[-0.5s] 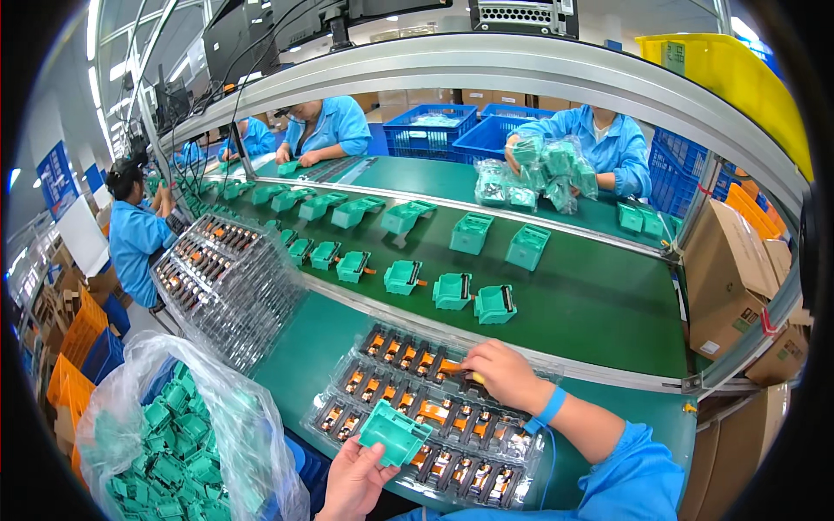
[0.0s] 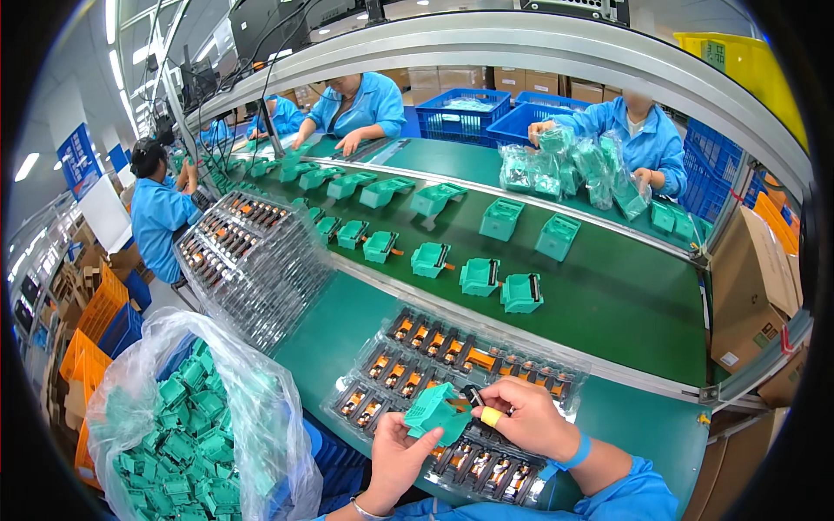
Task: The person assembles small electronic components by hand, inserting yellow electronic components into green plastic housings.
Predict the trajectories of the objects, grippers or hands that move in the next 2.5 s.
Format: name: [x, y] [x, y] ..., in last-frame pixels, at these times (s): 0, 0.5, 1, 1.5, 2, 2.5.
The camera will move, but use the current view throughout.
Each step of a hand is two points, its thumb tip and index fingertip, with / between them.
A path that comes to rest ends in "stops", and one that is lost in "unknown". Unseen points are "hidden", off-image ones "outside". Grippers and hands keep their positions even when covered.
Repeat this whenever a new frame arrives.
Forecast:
green plastic housing: [437, 413] [450, 423] [461, 424] [459, 423] [464, 417] [524, 371]
left hand: [437, 429]/[414, 422] [448, 438]/[425, 426] [459, 439]/[438, 427] [458, 436]/[438, 428] [453, 430]/[436, 422] [478, 436]/[459, 410]
right hand: [477, 415]/[482, 401] [476, 420]/[476, 406] [480, 425]/[486, 415] [477, 417]/[479, 399] [564, 347]/[577, 318] [549, 359]/[546, 352]

